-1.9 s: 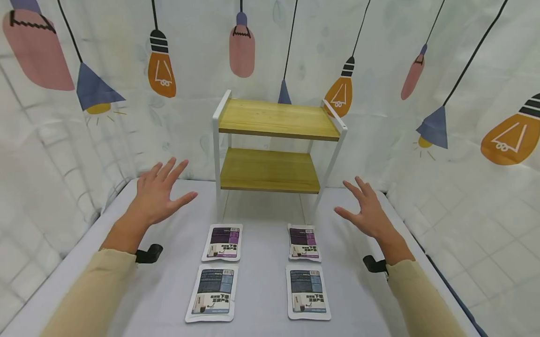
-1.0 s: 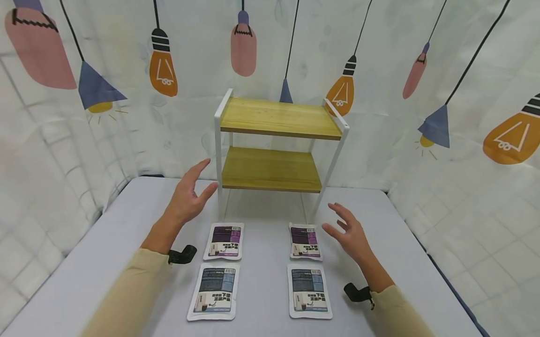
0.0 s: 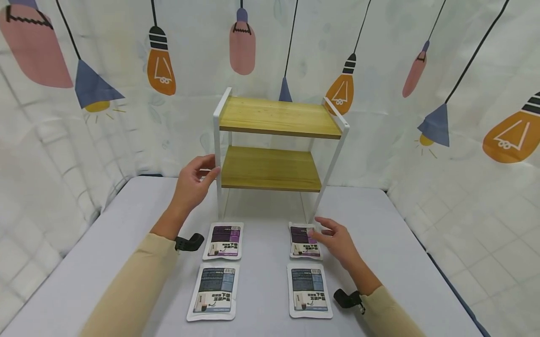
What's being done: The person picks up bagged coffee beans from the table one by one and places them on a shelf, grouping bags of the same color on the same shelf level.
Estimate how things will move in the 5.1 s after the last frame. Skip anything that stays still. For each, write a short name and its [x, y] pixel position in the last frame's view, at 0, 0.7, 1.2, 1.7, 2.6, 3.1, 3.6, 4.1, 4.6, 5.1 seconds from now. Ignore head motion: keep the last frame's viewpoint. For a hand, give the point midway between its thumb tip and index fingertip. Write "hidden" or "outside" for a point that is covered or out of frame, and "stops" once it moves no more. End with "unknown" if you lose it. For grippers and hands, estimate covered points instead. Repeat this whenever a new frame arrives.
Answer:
right hand: [305, 227] [300, 234] [298, 238] stops

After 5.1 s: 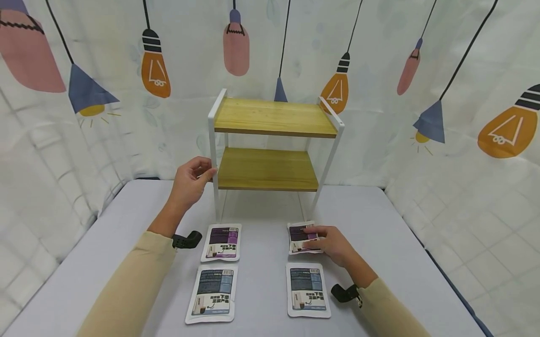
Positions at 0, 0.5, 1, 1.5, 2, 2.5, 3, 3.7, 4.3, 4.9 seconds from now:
purple and white coffee bag: [304, 238] [303, 236] [301, 233] [300, 230] [300, 222] [300, 220] [301, 218] [301, 215] [301, 208] [303, 203]
right hand: [296, 241] [295, 239] [293, 235] [292, 232] [293, 225] [293, 222] [295, 219] [295, 213] [296, 208] [297, 202]

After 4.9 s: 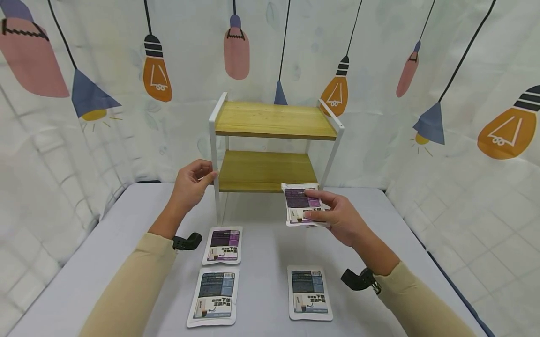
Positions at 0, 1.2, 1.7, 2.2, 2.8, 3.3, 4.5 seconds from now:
purple and white coffee bag: [304, 205] [307, 193] [310, 186] [314, 174] [315, 165] [315, 158] [316, 146]
right hand: [298, 204] [302, 191] [304, 183] [309, 172] [311, 163] [311, 158] [312, 148]

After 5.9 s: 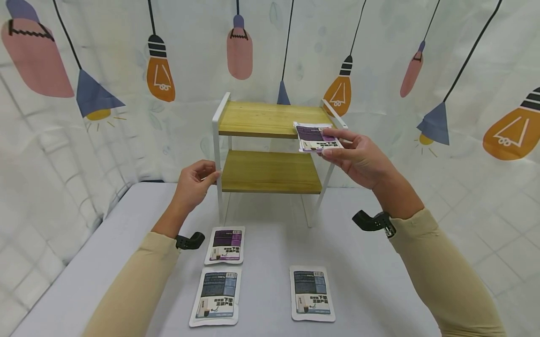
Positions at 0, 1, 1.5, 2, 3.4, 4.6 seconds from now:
purple and white coffee bag: [318, 138] [317, 133] [316, 132] [314, 130] [312, 124] [311, 122]
right hand: [315, 137] [316, 132] [315, 132] [316, 130] [313, 127] [310, 127]

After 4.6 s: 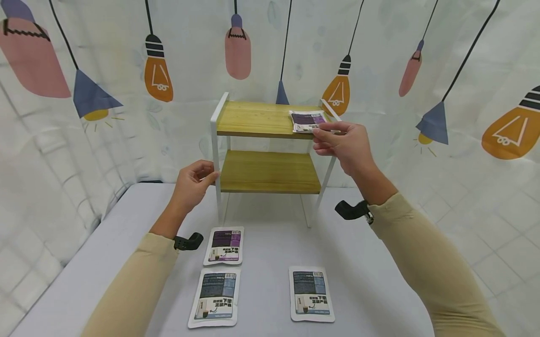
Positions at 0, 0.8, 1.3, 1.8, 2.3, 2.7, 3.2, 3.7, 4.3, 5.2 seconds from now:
right hand: [309, 127] [308, 125] [307, 125] [309, 125] [312, 134] [312, 142] [306, 159] [299, 176] [282, 200] [252, 221]

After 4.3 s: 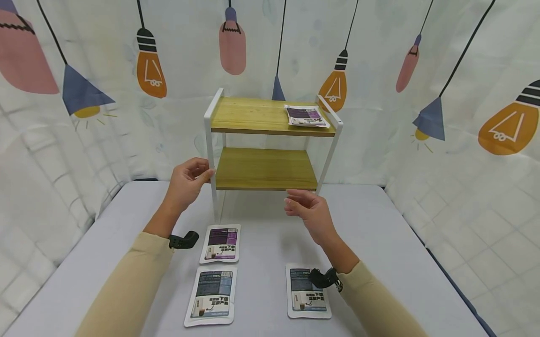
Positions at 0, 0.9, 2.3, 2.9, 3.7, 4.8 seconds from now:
right hand: [278, 198] [248, 219] [223, 236] [216, 241] [213, 245] [210, 244]

